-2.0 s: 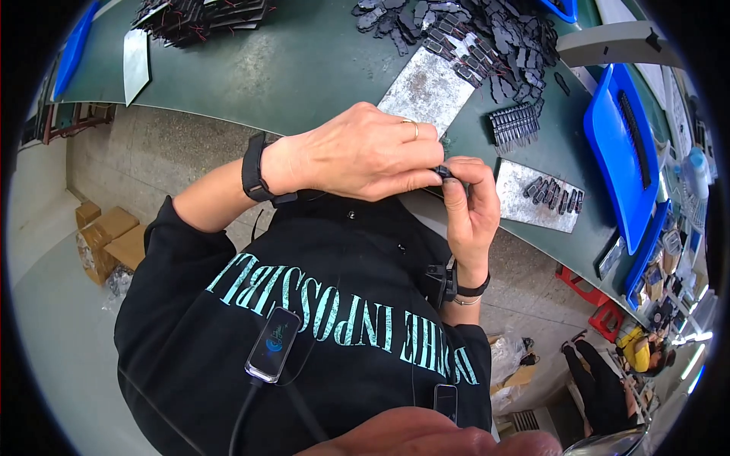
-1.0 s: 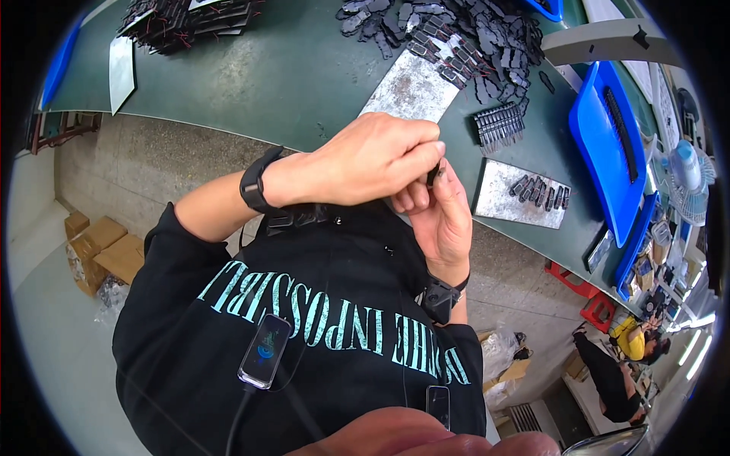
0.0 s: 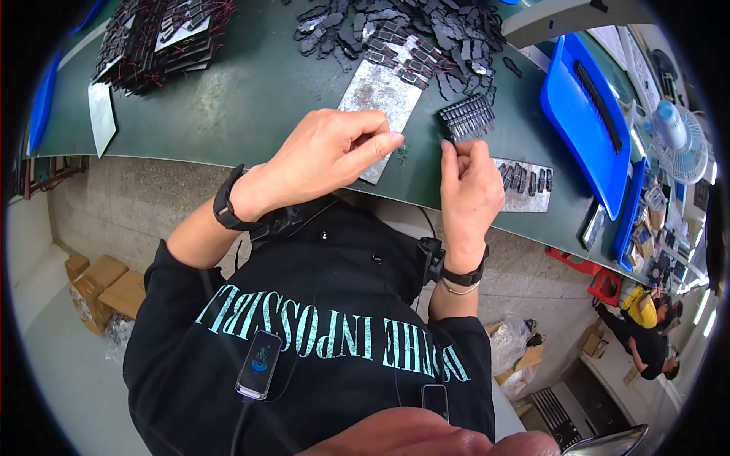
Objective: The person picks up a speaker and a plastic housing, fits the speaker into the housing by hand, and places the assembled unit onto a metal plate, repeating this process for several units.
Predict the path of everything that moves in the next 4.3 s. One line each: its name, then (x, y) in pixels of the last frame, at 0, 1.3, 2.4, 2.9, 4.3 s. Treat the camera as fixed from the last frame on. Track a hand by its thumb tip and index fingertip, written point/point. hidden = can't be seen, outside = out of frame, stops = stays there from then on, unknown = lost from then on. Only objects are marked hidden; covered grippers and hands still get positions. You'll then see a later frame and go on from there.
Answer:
small black wired speaker: hidden (358, 68) (384, 134) (377, 137) (392, 138)
left hand: (393, 142)/(365, 150) (337, 76)/(355, 67) (374, 137)/(381, 132) (380, 143)/(375, 139) (325, 75)/(325, 69)
right hand: (444, 147)/(458, 155) (373, 147)/(386, 147) (399, 141)/(398, 132) (397, 141)/(401, 140) (412, 148)/(414, 142)

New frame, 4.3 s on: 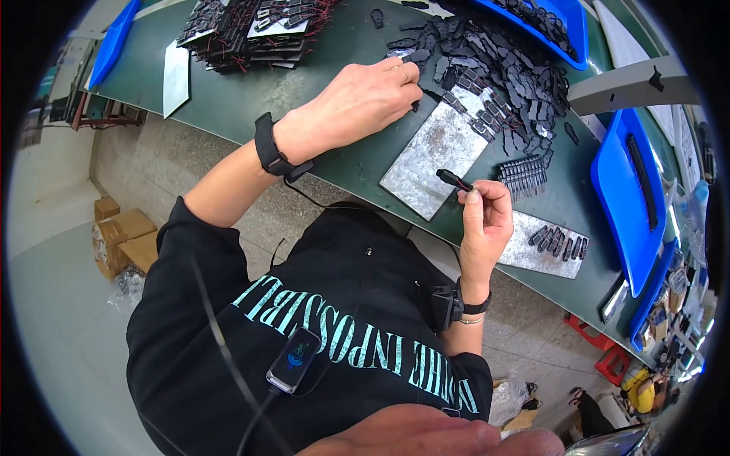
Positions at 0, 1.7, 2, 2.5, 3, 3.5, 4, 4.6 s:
small black wired speaker: (453, 179) (458, 187) (457, 185) (454, 190) (434, 217) (491, 187) (492, 185) (472, 200)
flat black plastic housing: (415, 105) (457, 184) (456, 183) (454, 187) (435, 215) (490, 185) (491, 183) (473, 198)
left hand: (404, 105)/(404, 100) (444, 186)/(460, 168) (441, 185)/(456, 170) (436, 194)/(440, 176) (416, 214)/(421, 202) (431, 165)/(434, 156) (432, 145)/(434, 136) (448, 190)/(464, 180)
right hand: (469, 193)/(471, 187) (463, 188)/(466, 185) (458, 189)/(463, 185) (464, 197)/(483, 183) (442, 221)/(448, 218) (490, 198)/(509, 198) (483, 191)/(503, 186) (463, 205)/(479, 195)

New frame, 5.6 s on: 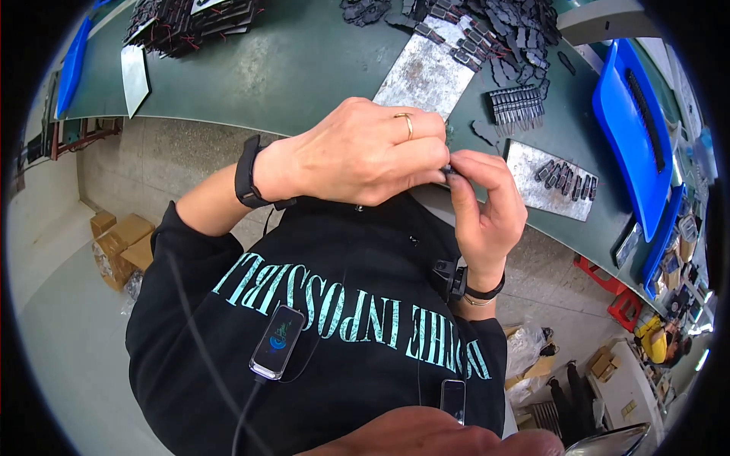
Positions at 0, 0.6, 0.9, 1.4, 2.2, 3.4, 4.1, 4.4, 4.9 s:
small black wired speaker: (447, 170) (444, 155) (435, 190) (481, 138) (477, 141) (476, 135) (498, 120) hidden hidden
flat black plastic housing: (447, 169) (444, 152) (436, 189) (479, 136) (475, 139) (475, 134) (496, 119) hidden hidden
left hand: (433, 175)/(429, 158) (432, 169)/(424, 143) (421, 201)/(413, 181) (436, 140)/(440, 127) (430, 145)/(435, 134) unknown
right hand: (446, 172)/(456, 159) (449, 165)/(452, 149) (428, 191)/(432, 178) (482, 153)/(489, 147) (482, 152)/(493, 145) (486, 147)/(502, 140) (484, 123)/(507, 112) (479, 107)/(515, 80) (470, 112)/(489, 83)

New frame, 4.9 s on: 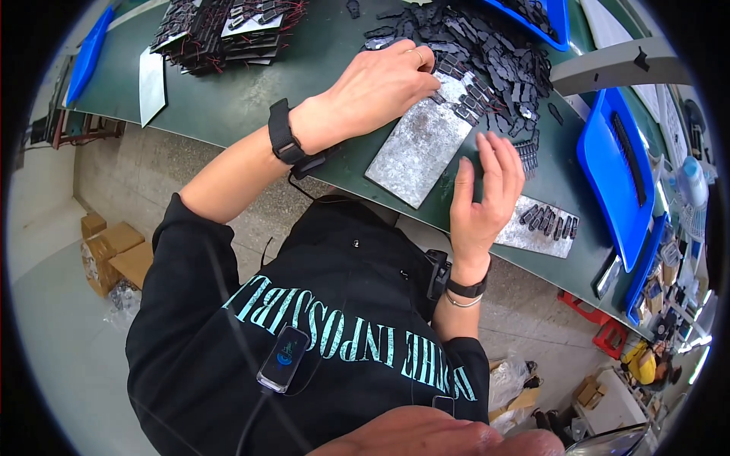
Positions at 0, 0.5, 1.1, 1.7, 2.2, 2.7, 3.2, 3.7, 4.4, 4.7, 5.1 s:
small black wired speaker: (435, 95) (438, 140) (423, 145) (428, 151) (435, 159) (462, 145) (434, 153) (450, 145) (447, 161) (445, 164) (451, 170)
flat black plastic housing: hidden (404, 94) (404, 94) (404, 94) (400, 97) (397, 98) (391, 94) (414, 119) (448, 158) (445, 162) (452, 168)
left hand: (424, 91)/(431, 82) (422, 145)/(431, 131) (424, 152)/(422, 147) (433, 163)/(423, 154) (406, 119)/(406, 105) (392, 93)/(405, 78) (378, 100)/(389, 89) (405, 154)/(436, 146) (426, 159)/(451, 141) (426, 163)/(449, 144) (424, 172)/(446, 155)
right hand: (466, 160)/(485, 134) (452, 151)/(455, 132) (441, 156)/(444, 154) (441, 166)/(445, 159) (455, 171)/(453, 164) (478, 163)/(472, 154) (455, 166)/(451, 154) (467, 163)/(454, 151) (457, 165)/(452, 160) (455, 167)/(452, 162) (448, 175)/(459, 162)

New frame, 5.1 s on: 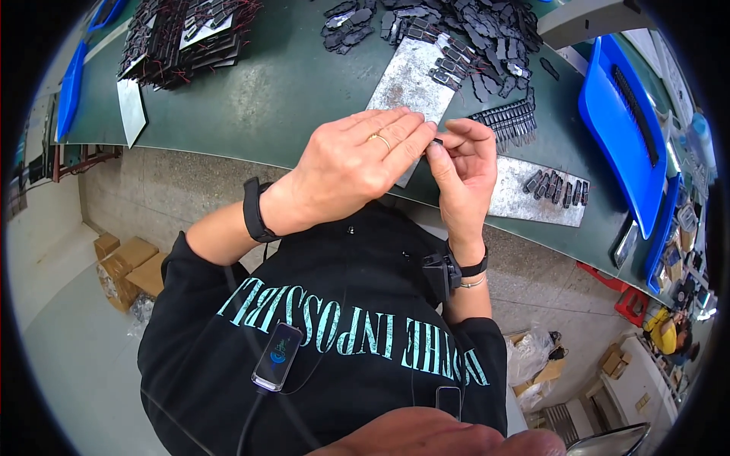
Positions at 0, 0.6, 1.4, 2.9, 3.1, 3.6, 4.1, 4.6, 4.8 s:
small black wired speaker: (437, 142) (412, 158) (414, 161) (418, 160) (417, 171) (471, 130) stops
flat black plastic housing: (436, 140) (418, 155) (423, 158) (420, 157) (417, 167) (470, 129) hidden hidden hidden
small black wired speaker: hidden hidden hidden (445, 79) (445, 79) (445, 79) (426, 97) (417, 125) (412, 136)
long rectangular metal plate: (414, 96) (414, 96) (414, 96) (414, 96) (414, 96) (414, 96) (390, 135) (380, 171) (380, 171)
left hand: (407, 148)/(427, 126) (407, 170)/(395, 155) (404, 171)/(397, 154) (407, 172)/(409, 163) (399, 174)/(406, 160) (398, 138)/(408, 123) (402, 101)/(422, 86) (405, 130)/(409, 119) (404, 143)/(410, 140)
right hand: (434, 148)/(446, 133) (427, 165)/(448, 153) (430, 168)/(447, 143) (414, 166)/(419, 151) (421, 181)/(433, 171) (482, 152)/(495, 150) (461, 155)/(465, 147) (434, 140)/(440, 120) (433, 140)/(434, 130)

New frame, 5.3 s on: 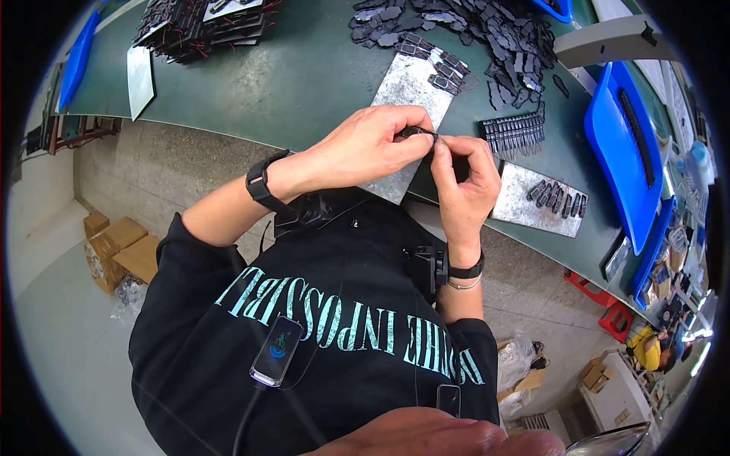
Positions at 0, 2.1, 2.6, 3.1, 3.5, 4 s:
small black wired speaker: (419, 133) (437, 133) (456, 127) (443, 144) (443, 147) (449, 146)
flat black plastic housing: hidden hidden (407, 114) (438, 142) (439, 144) (447, 143)
left hand: (426, 140)/(422, 145) (419, 136)/(420, 133) (415, 134)/(425, 121) (424, 145)/(439, 125) (422, 148)/(438, 130) (422, 150)/(442, 133)
right hand: (439, 147)/(443, 147) (464, 146)/(457, 139) (471, 144)/(468, 138) (447, 148)/(450, 144) (441, 152)/(447, 147) (445, 154)/(452, 148)

